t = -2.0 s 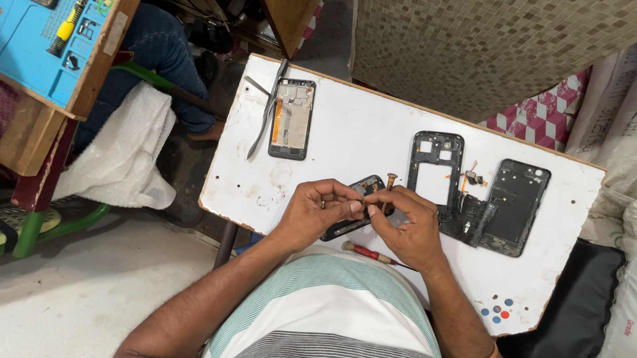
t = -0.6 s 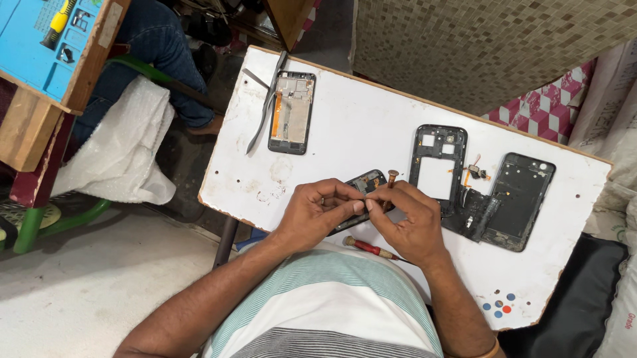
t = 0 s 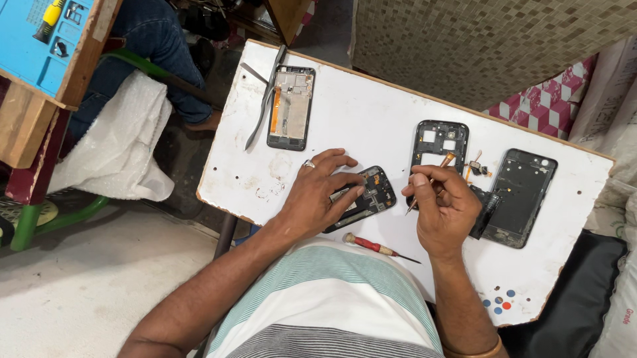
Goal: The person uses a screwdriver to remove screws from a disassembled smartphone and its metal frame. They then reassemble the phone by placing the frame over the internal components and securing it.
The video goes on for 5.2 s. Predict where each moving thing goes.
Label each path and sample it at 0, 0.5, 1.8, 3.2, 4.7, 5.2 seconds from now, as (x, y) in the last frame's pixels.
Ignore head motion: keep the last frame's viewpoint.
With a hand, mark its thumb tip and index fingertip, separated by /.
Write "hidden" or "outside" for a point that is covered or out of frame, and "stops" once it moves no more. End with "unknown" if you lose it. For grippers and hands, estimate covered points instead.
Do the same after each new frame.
black phone chassis with white label: (358, 199) (353, 197) (357, 192) (354, 181) stops
copper precision screwdriver: (430, 183) (433, 179) (417, 174) (429, 171) (406, 175) (405, 177)
left hand: (358, 193)/(357, 184) (359, 170)/(357, 167) (344, 157)/(348, 160) (337, 155)/(337, 155) (343, 157)/(341, 152) (343, 158)/(341, 152)
right hand: (419, 176)/(415, 170) (425, 172)/(420, 162) (397, 174)/(402, 159) (424, 171)/(420, 151) (394, 177)/(406, 152) (397, 178)/(408, 153)

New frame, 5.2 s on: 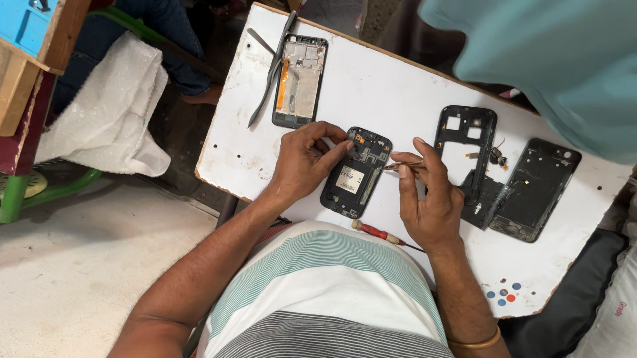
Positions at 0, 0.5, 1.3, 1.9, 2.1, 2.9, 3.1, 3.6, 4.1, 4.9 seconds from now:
copper precision screwdriver: (414, 167) (414, 169) (431, 159) (422, 160) (414, 162) (425, 158) (434, 156) (429, 157) (420, 161) (433, 158)
left hand: (347, 145)/(344, 139) (347, 146)/(345, 140) (376, 200)/(364, 149) (373, 209)/(364, 159) (372, 207)/(363, 159) (363, 207)/(374, 149) (360, 205)/(375, 153) (373, 207)/(373, 155) stops
right hand: (404, 168)/(418, 142) (401, 169)/(414, 143) (420, 161)/(443, 133) (412, 161)/(424, 140) (403, 164)/(411, 149) (417, 159)/(442, 131) (428, 157)/(451, 129) (426, 157)/(445, 130) (414, 160)/(425, 144) (428, 157)/(446, 132)

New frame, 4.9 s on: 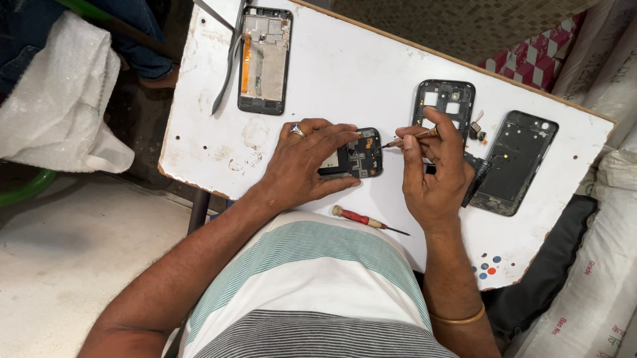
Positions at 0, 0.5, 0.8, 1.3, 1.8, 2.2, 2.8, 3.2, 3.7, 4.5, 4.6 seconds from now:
copper precision screwdriver: (415, 137) (418, 136) (419, 136) (423, 139) (411, 136) (407, 139) (409, 139) (409, 137) (408, 134) (429, 137) (428, 138)
left hand: (356, 187)/(354, 138) (356, 186)/(354, 141) (357, 186)/(354, 141) (357, 185)/(355, 138) (359, 187)/(355, 135) (359, 186)/(355, 135) (359, 187)/(354, 136) (358, 187)/(355, 136) (359, 183)/(355, 135) (352, 187)/(356, 122) (354, 186)/(353, 117)
right hand: (410, 136)/(429, 109) (409, 134)/(433, 104) (410, 134)/(434, 104) (416, 137)/(441, 111) (399, 140)/(426, 108) (396, 143)/(420, 114) (399, 140)/(422, 112) (397, 139)/(420, 113) (395, 135)/(419, 108) (419, 138)/(456, 114) (413, 139)/(430, 119)

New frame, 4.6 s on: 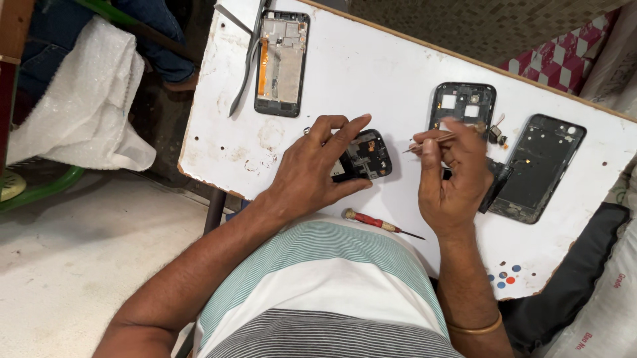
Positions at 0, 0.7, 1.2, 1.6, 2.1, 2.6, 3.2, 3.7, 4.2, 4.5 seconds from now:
black phone chassis with white label: (352, 162) (372, 168) (378, 167) (381, 167) (378, 167) (374, 170) (369, 176) (381, 178) (370, 185) (371, 185)
copper precision screwdriver: (444, 139) (413, 146) (415, 140) (418, 139) (415, 139) (409, 141) (404, 145) (408, 144) (397, 152) (431, 144)
left hand: (367, 188)/(366, 118) (367, 152)/(366, 105) (378, 176)/(366, 105) (357, 159)/(359, 103) (358, 156)/(359, 104) (364, 158)/(362, 116) (359, 149)/(359, 129) (369, 185)/(370, 135) (337, 133)/(377, 143) (344, 137)/(385, 142)
right hand: (428, 141)/(446, 120) (402, 158)/(394, 160) (409, 154)/(397, 155) (412, 151)/(400, 154) (408, 150)/(397, 152) (403, 154)/(392, 157) (396, 160)/(386, 162) (404, 156)/(393, 159) (380, 167)/(380, 161) (411, 150)/(410, 134)

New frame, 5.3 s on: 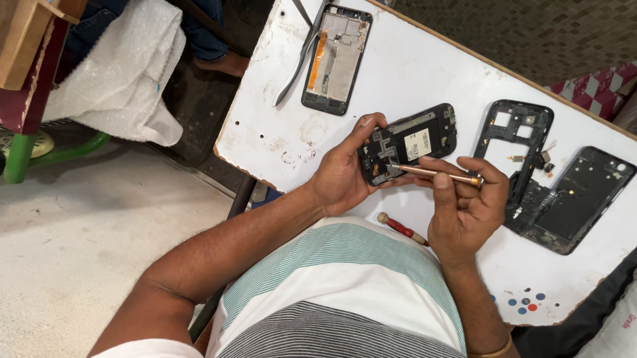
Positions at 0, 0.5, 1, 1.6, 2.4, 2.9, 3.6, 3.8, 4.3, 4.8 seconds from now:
black phone chassis with white label: (407, 144) (411, 143) (412, 148) (411, 145) (411, 144) (418, 149) (417, 153) (417, 153) (419, 157) (419, 158)
copper precision screwdriver: (437, 174) (416, 185) (419, 173) (418, 194) (417, 180) (425, 175) (442, 168) (443, 169) (447, 175) (447, 175)
left hand: (367, 118)/(390, 127) (372, 119)/(392, 129) (374, 120)/(394, 131) (376, 125)/(393, 131) (374, 122)/(390, 132) (380, 124)/(398, 134) (372, 121)/(400, 133) (371, 120)/(399, 133) (384, 133)/(403, 137) (371, 120)/(407, 136)
right hand: (440, 175)/(459, 159) (414, 186)/(430, 179) (425, 172)/(438, 163) (396, 196)/(409, 198) (418, 181)/(429, 174) (434, 174)/(447, 164) (458, 163)/(467, 143) (460, 164)/(468, 144) (464, 170)/(478, 148) (461, 173)/(476, 158)

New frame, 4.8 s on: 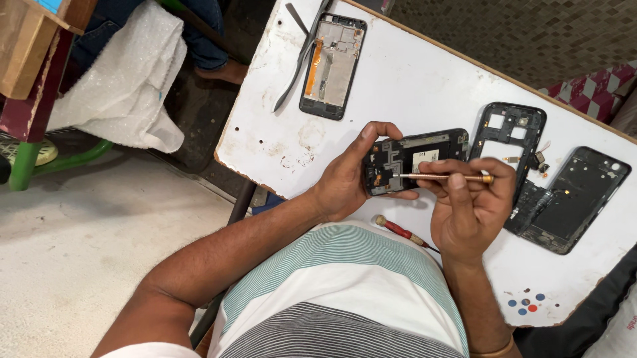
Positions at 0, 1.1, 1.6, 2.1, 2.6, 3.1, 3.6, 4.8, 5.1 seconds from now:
black phone chassis with white label: (416, 161) (413, 157) (413, 155) (411, 155) (399, 187) (397, 170) (393, 173) (370, 210) (378, 195)
copper precision screwdriver: (444, 177) (414, 195) (423, 179) (458, 172) (440, 202) (424, 230) (419, 231) (418, 210) (414, 206)
left hand: (367, 124)/(404, 139) (373, 131)/(396, 139) (375, 132)/(397, 136) (366, 122)/(399, 126) (368, 107)/(407, 146) (372, 106)/(389, 108) (386, 126)/(396, 114) (399, 190)/(393, 166) (393, 182)/(393, 158)
right hand: (457, 175)/(473, 160) (410, 193)/(424, 188) (430, 176)/(440, 165) (478, 165)/(490, 148) (463, 170)/(452, 164) (414, 190)/(402, 190) (407, 192)/(397, 193) (434, 188)/(429, 172) (427, 187)/(421, 169)

